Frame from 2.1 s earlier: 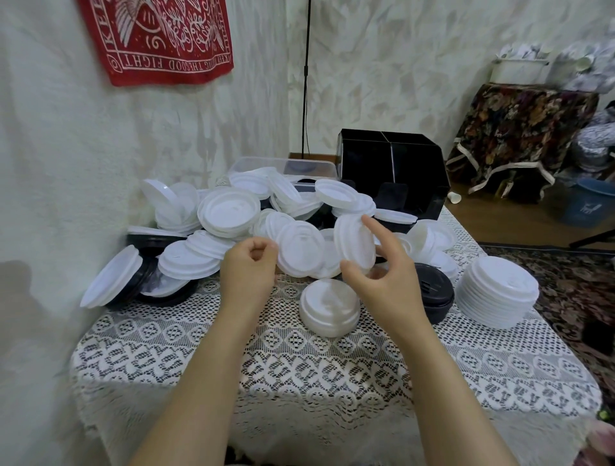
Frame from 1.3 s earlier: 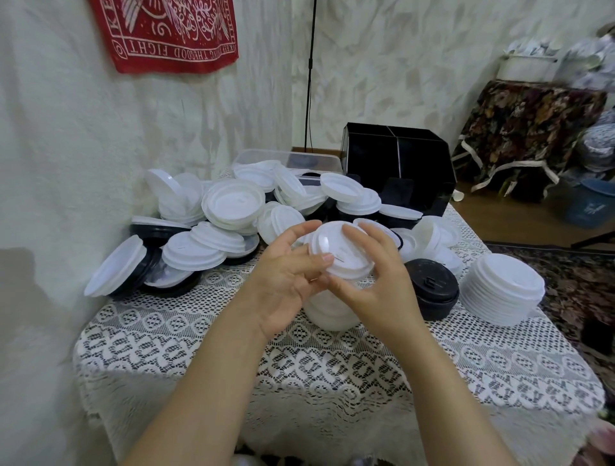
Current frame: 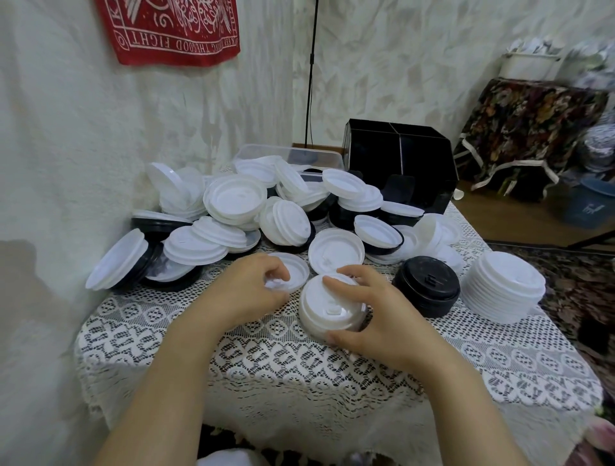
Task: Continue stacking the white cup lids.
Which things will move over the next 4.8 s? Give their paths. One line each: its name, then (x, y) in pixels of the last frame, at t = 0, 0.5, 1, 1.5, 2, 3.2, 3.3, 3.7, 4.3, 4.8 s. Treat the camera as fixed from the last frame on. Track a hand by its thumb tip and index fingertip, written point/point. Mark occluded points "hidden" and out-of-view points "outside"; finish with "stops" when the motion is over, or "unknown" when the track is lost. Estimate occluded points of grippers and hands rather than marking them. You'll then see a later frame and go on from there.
white cup lid: (287, 272) (287, 272) (287, 272) (287, 272) (287, 272) (287, 272) (287, 272) (287, 272) (280, 255) (335, 252)
white cup lid: (336, 251) (336, 251) (328, 239) (330, 246) (331, 242) (376, 241) (367, 259) (332, 294) (332, 294) hidden
left hand: (290, 292)/(291, 277) (305, 268)/(327, 254) (301, 259)/(313, 248) (324, 302)/(331, 277) (321, 255)/(320, 255) (311, 249)/(306, 222) (287, 238)/(286, 219) (279, 251)/(287, 238) (283, 253)/(288, 253) (324, 267)/(327, 244)
right hand: (323, 334)/(321, 272) (323, 336)/(321, 273) (324, 332)/(325, 269) (325, 326)/(328, 271) (323, 325)/(328, 270) (356, 262)/(386, 213) (346, 274)/(364, 231) (321, 315)/(323, 278) (318, 320)/(325, 274) (313, 290)/(348, 219)

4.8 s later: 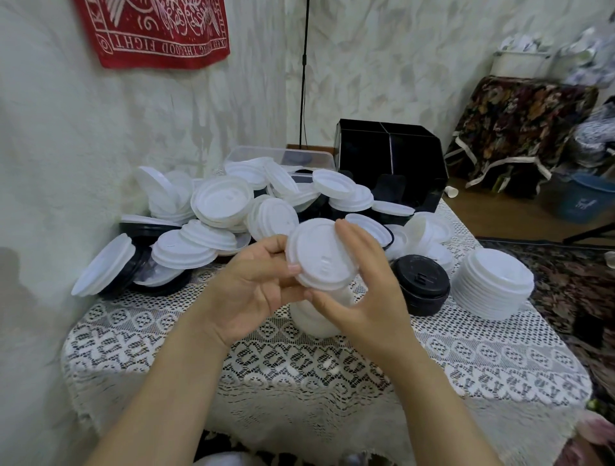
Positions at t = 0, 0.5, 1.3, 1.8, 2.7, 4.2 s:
white cup lid: (322, 253) (322, 289) (322, 293) (322, 293) hidden hidden
white cup lid: (312, 245) (312, 245) (316, 246) (279, 224) (329, 277) (322, 293)
left hand: (310, 268)/(315, 245) (280, 266)/(289, 251) (305, 264)/(301, 267) (250, 214)/(256, 215) (264, 232)/(283, 240) (289, 233)/(287, 181)
right hand: (301, 291)/(335, 220) (306, 317)/(309, 266) (308, 324)/(308, 272) (313, 297)/(325, 239) (321, 302)/(328, 247) (322, 316)/(322, 264)

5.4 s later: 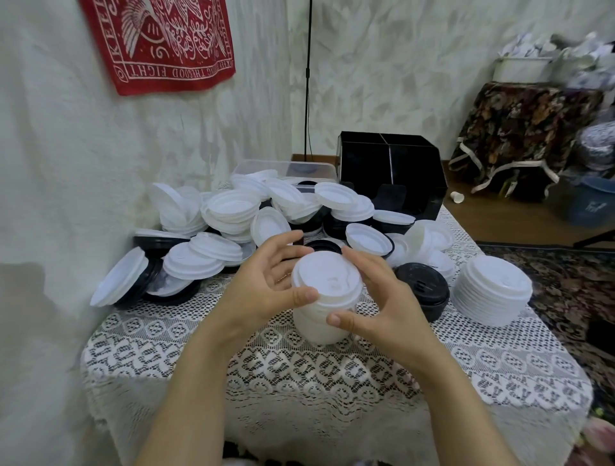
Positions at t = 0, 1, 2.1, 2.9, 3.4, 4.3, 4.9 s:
white cup lid: (327, 279) (325, 299) (323, 299) hidden hidden hidden hidden
white cup lid: (270, 228) (270, 228) (300, 247) (322, 289) (325, 295) stops
white cup lid: hidden hidden hidden (274, 237) (274, 237) (277, 242) (305, 258)
left hand: (321, 300)/(305, 235) (278, 268)/(286, 252) (287, 252)/(281, 241) (292, 272)/(295, 261) (299, 288)/(310, 278) (253, 267)/(267, 259) (278, 243)/(289, 242)
right hand: (319, 322)/(335, 246) (320, 319)/(333, 267) (323, 299)/(351, 233) (317, 316)/(323, 264) (322, 319)/(327, 271) (318, 318)/(324, 272) (319, 299)/(356, 226)

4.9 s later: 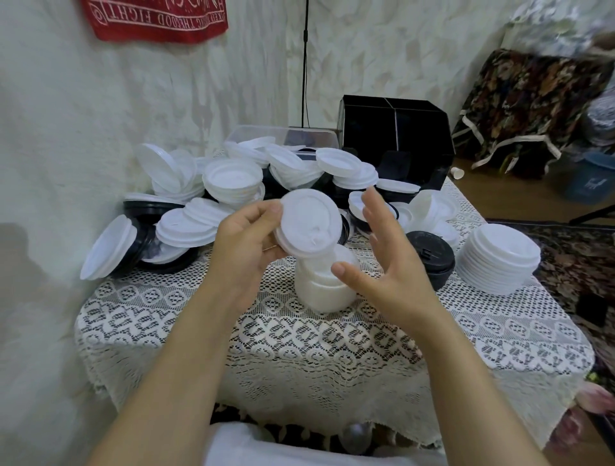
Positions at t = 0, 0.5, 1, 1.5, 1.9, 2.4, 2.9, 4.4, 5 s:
white cup lid: (308, 223) (344, 232) (328, 260) (327, 260) (285, 251) (270, 248) (265, 248) hidden hidden
white cup lid: (185, 227) (185, 227) (185, 227) (185, 227) (191, 230) (198, 233) (208, 223) (273, 243) (273, 244)
white cup lid: (107, 247) (107, 247) (107, 247) (107, 247) (107, 247) (107, 247) (107, 247) (107, 247) (163, 236)
short stack of white cup lids: (326, 283) (326, 283) (326, 283) (327, 280) (283, 270) (269, 268) stops
left hand: (280, 207)/(291, 207) (286, 217)/(293, 206) (316, 281)/(318, 238) (314, 281)/(318, 238) (209, 223)/(204, 196) (212, 241)/(190, 199) (243, 244)/(195, 187) (250, 261)/(253, 232) (170, 308)/(171, 278)
right hand: (324, 264)/(362, 189) (332, 261)/(352, 203) (315, 292)/(322, 244) (320, 312)/(317, 244) (279, 299)/(275, 235) (269, 294)/(264, 231) (243, 258)/(253, 204) (275, 271)/(274, 230) (275, 268)/(273, 229)

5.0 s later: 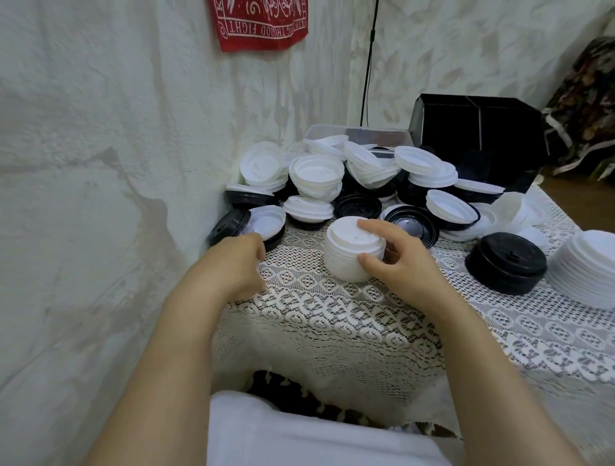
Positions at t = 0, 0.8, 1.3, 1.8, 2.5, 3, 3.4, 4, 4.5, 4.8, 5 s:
white cup lid: (276, 219) (338, 209) (368, 205) (356, 226) (355, 231) (355, 231) (355, 231) hidden hidden hidden hidden
white cup lid: (308, 207) (308, 207) (308, 207) (308, 207) (308, 207) (317, 211) (332, 210) (365, 215) (357, 226) stops
left hand: (262, 282)/(263, 257) (335, 228)/(325, 187) (331, 215)/(324, 197) (337, 238)/(336, 208) (289, 216)/(293, 195) (306, 227)/(305, 203) (321, 225)/(317, 215) (364, 230)/(355, 218) (359, 235)/(348, 203) (345, 241)/(343, 216) (346, 242)/(342, 220)
right hand: (356, 256)/(355, 220) (324, 241)/(354, 188) (348, 230)/(376, 180) (351, 251)/(354, 209) (344, 252)/(348, 217) (343, 252)/(348, 219) (343, 251)/(357, 208) (368, 234)/(379, 193) (367, 242)/(366, 217) (360, 244)/(363, 221) (353, 245)/(360, 211)

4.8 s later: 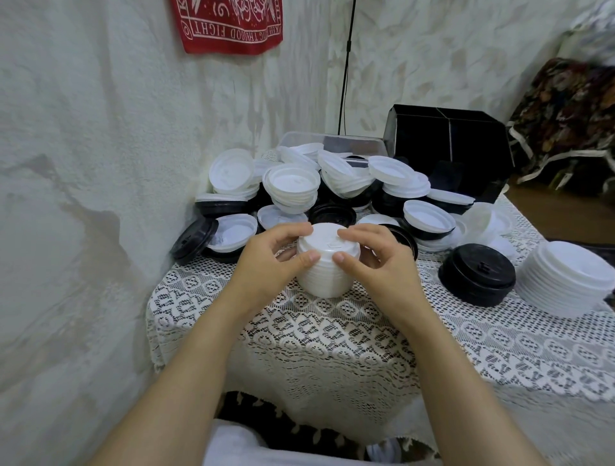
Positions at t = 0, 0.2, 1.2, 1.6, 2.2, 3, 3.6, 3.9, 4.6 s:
white cup lid: (282, 216) (282, 216) (282, 216) (264, 220) (275, 203) (356, 222) (327, 240) stops
white cup lid: (233, 232) (233, 232) (233, 232) (233, 232) (233, 232) (233, 232) (233, 232) (233, 232) (241, 211)
left hand: (317, 254)/(315, 228) (318, 255)/(314, 232) (278, 229)/(281, 217) (274, 212)/(280, 198) (244, 186)/(236, 172) (292, 219)/(307, 225) (303, 243)/(307, 216) (308, 251)/(321, 221) (244, 214)/(247, 217)
right hand: (333, 258)/(336, 234) (326, 259)/(333, 222) (329, 262)/(335, 224) (328, 260)/(335, 225) (327, 255)/(349, 204) (341, 247)/(362, 201) (322, 267)/(324, 223) (314, 272)/(322, 226) (313, 276)/(324, 227)

